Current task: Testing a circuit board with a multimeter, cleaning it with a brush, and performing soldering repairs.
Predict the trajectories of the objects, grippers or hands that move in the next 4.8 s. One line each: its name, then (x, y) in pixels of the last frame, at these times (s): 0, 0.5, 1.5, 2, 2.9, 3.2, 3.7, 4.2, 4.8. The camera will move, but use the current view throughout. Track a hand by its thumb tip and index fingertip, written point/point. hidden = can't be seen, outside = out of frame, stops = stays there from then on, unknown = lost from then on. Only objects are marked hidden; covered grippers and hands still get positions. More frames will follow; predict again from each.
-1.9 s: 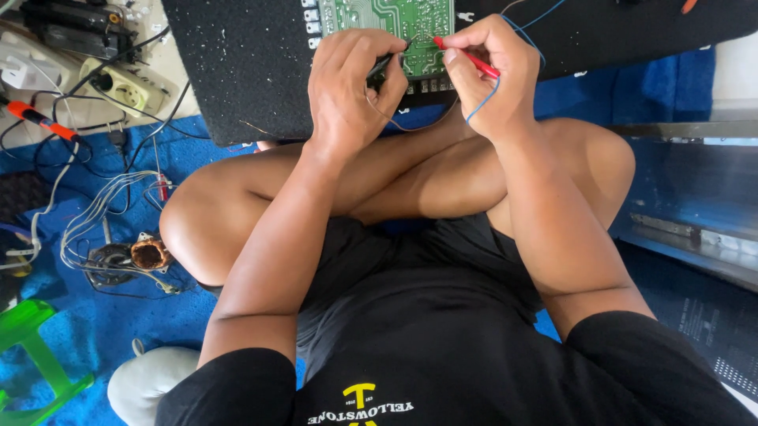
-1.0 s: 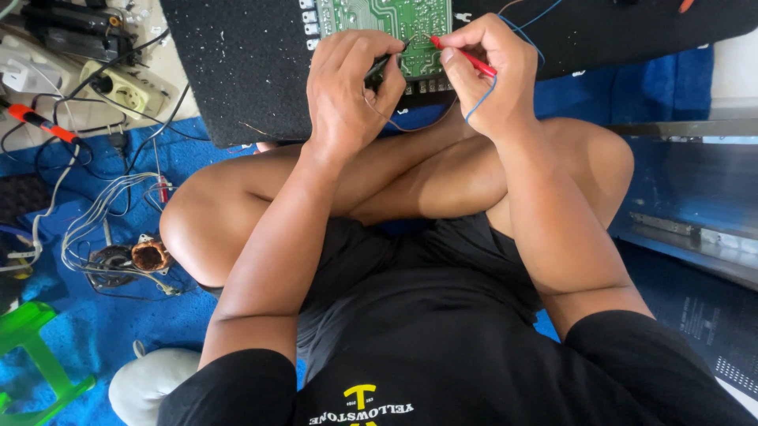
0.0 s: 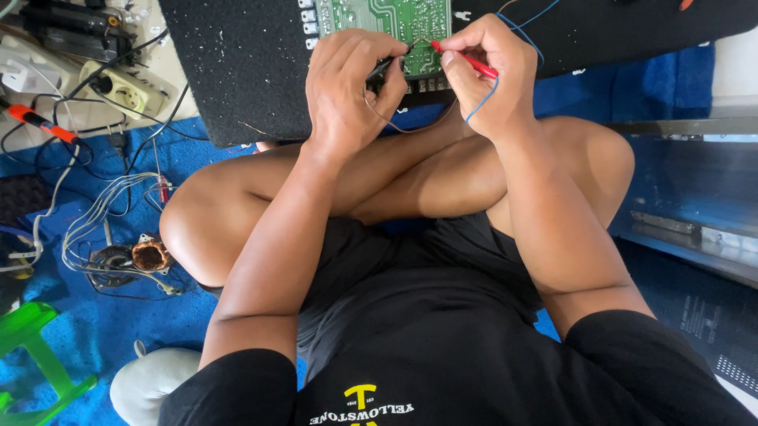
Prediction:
red multimeter probe: (468, 59) (457, 67) (467, 63) (467, 66) (464, 63) (463, 65) (486, 47) (501, 45) (508, 35)
black multimeter probe: (380, 69) (382, 68) (380, 68) (381, 70) (378, 70) (377, 72) (377, 71) (367, 90) (348, 85)
left hand: (392, 66)/(399, 50) (392, 65)/(398, 51) (392, 65)/(398, 51) (393, 66)/(399, 52) (392, 66)/(398, 53) (390, 70)/(397, 54) (391, 64)/(396, 53) (380, 82)/(387, 71) (363, 75)/(366, 61)
right hand: (450, 56)/(449, 50) (442, 62)/(444, 54) (449, 58)/(450, 53) (449, 61)/(451, 56) (447, 58)/(447, 56) (447, 59)/(446, 55) (469, 39)/(470, 32) (487, 40)/(493, 25) (491, 31)/(499, 13)

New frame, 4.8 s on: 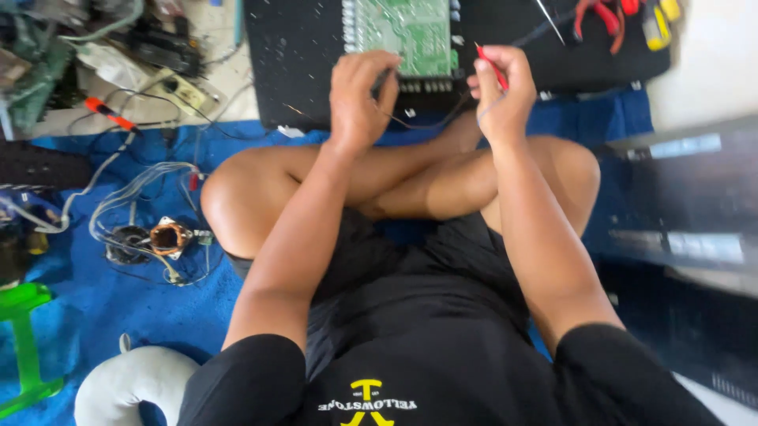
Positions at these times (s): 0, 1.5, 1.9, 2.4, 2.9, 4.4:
red multimeter probe: (493, 69) (485, 51) (481, 53) (484, 50) (482, 53) (490, 50)
black multimeter probe: (380, 82) (379, 64) (372, 55) (372, 63) (373, 62) hidden
left hand: (391, 78)/(396, 62) (383, 56)/(386, 49) (377, 51)/(378, 36) (380, 51)/(384, 39) (382, 49)/(385, 39) (379, 60)/(394, 45)
right hand: (481, 66)/(486, 54) (479, 37)/(478, 30) (475, 38)/(474, 32) (474, 38)/(475, 31) (475, 40)/(474, 34) (483, 39)/(482, 32)

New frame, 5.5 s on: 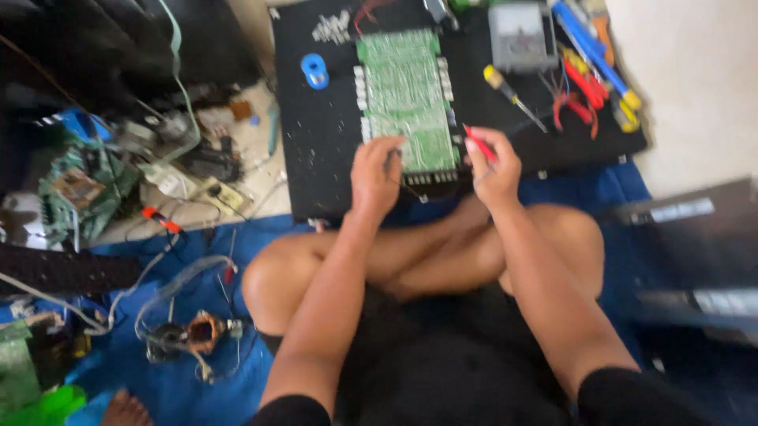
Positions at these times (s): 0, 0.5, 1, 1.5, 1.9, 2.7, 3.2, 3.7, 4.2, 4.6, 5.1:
red multimeter probe: (480, 143) (484, 153) (475, 151) (476, 155) (489, 165) (468, 164) stops
black multimeter probe: (390, 160) (389, 159) (390, 151) (393, 149) (403, 170) (421, 166) stops
left hand: (394, 155)/(404, 140) (396, 161)/(395, 141) (397, 154)/(399, 130) (402, 149)/(403, 131) (412, 171)/(412, 157) (428, 165)/(430, 146) stops
right hand: (471, 143)/(473, 134) (473, 152)/(478, 145) (466, 153)/(469, 143) (466, 155)/(469, 148) (478, 165)/(482, 158) (459, 162)/(461, 157) stops

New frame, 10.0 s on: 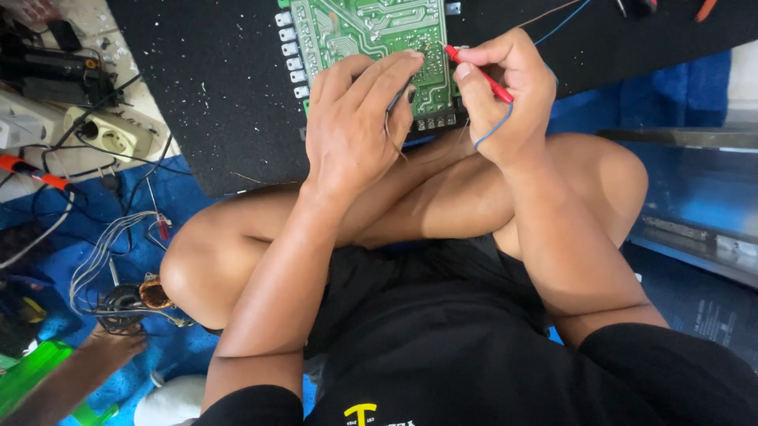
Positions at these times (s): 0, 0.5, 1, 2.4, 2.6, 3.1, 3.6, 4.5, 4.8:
red multimeter probe: (482, 73) (481, 75) (480, 73) (479, 87) (477, 75) (482, 65) (497, 78) (688, 68) (647, 54)
black multimeter probe: (397, 95) (396, 95) (397, 97) (320, 96) (325, 77) (316, 68) (305, 109) (287, 109) (308, 125)
left hand: (404, 91)/(414, 54) (404, 90)/(413, 53) (403, 90)/(414, 55) (335, 96)/(324, 72) (339, 71)/(330, 47) (332, 67)/(321, 42) (317, 101)/(304, 81) (304, 97)/(282, 79) (327, 113)/(314, 109)
right hand: (465, 69)/(470, 66) (464, 70)/(467, 67) (466, 69)/(468, 65) (450, 111)/(466, 76) (447, 110)/(458, 63) (450, 98)/(467, 54) (470, 92)/(486, 65) (684, 89)/outside (608, 73)/(655, 69)

